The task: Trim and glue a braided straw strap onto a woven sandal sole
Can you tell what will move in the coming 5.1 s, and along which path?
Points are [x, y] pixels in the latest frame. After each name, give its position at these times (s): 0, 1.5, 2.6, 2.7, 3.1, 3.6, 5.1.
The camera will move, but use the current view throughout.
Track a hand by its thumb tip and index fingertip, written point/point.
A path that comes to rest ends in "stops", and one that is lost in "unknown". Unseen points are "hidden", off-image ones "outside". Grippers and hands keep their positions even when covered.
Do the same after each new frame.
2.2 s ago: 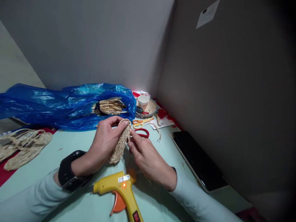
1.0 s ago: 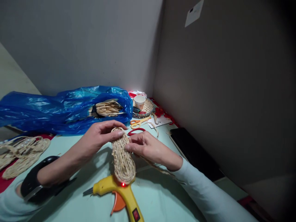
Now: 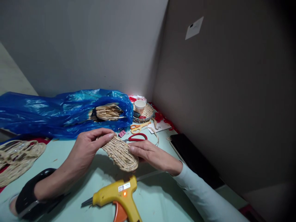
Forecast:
woven straw sandal sole with braided strand: [120, 154] [118, 165] [113, 146] [114, 147] [117, 154] [120, 160] [116, 152]
left hand: [117, 134]/[115, 136] [126, 153]/[127, 158] [117, 137]/[117, 136] [117, 137]/[117, 136] [125, 144]/[125, 142] [128, 149]/[127, 145] [121, 142]/[121, 140]
right hand: [126, 149]/[136, 159] [129, 150]/[122, 152] [139, 129]/[147, 139] [138, 129]/[148, 140] [136, 131]/[137, 125] [139, 130]/[142, 133] [141, 137]/[133, 134]

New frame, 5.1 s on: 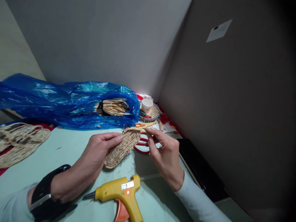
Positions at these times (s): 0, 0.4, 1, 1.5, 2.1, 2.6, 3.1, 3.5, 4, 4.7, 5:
woven straw sandal sole with braided strand: [123, 148] [126, 153] [120, 146] [122, 151] [128, 150] [130, 151] [130, 151] [130, 147] [125, 155] stops
left hand: [130, 139]/[128, 136] [135, 143]/[132, 140] [128, 136]/[124, 136] [130, 139]/[127, 135] [132, 139]/[131, 131] [133, 132]/[135, 131] [133, 132]/[133, 131] [134, 132]/[135, 130] [134, 134]/[137, 137] [134, 140]/[132, 147] [134, 137]/[130, 145]
right hand: [149, 136]/[141, 132] [154, 128]/[149, 127] [143, 141]/[136, 136] [139, 136]/[131, 134] [138, 137]/[134, 131] [140, 136]/[137, 130] [141, 136]/[137, 130] [140, 135]/[136, 129] [149, 131]/[143, 129] [147, 133]/[143, 133] [149, 132]/[147, 134]

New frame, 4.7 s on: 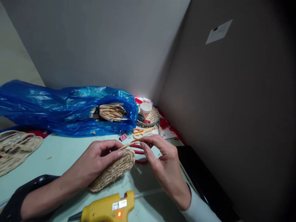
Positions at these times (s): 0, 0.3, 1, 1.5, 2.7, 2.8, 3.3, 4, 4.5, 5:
woven straw sandal sole with braided strand: [115, 169] [115, 168] [108, 162] [117, 161] [127, 148] [127, 148] [120, 154] [114, 165] [113, 167] [115, 164]
left hand: [128, 151]/[126, 158] [127, 148]/[124, 157] [120, 141]/[114, 145] [121, 137]/[127, 140] [109, 154]/[105, 147] [108, 152]/[107, 146] [111, 166]/[110, 158] [113, 174]/[111, 185] [115, 186]/[119, 170] [114, 180]/[119, 156]
right hand: [142, 142]/[138, 143] [145, 142]/[142, 144] [125, 152]/[125, 149] [123, 158]/[122, 154] [131, 149]/[133, 150] [130, 150]/[132, 151] [118, 164]/[127, 145] [107, 185]/[118, 152] [114, 190]/[122, 142] [117, 183]/[128, 148]

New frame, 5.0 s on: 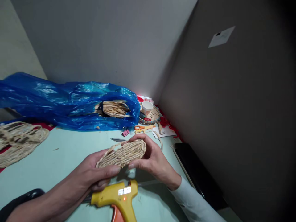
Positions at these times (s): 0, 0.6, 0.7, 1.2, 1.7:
woven straw sandal sole with braided strand: [122, 155] [117, 159] [115, 160] [118, 162] [89, 172]
left hand: [121, 168]/[124, 148] [107, 144]/[109, 136] [109, 143]/[110, 137] [124, 134]/[123, 139] [110, 138]/[112, 147]
right hand: [126, 170]/[133, 141] [117, 174]/[125, 155] [113, 176]/[118, 159] [112, 171]/[117, 152] [131, 133]/[131, 127]

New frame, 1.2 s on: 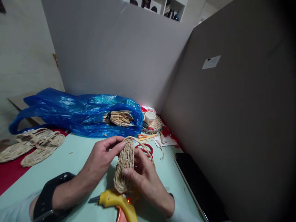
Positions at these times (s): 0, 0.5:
woven straw sandal sole with braided strand: [124, 165] [104, 170]
left hand: [130, 141]/[129, 145] [119, 144]/[120, 152]
right hand: [120, 172]/[123, 156] [137, 141]/[136, 135]

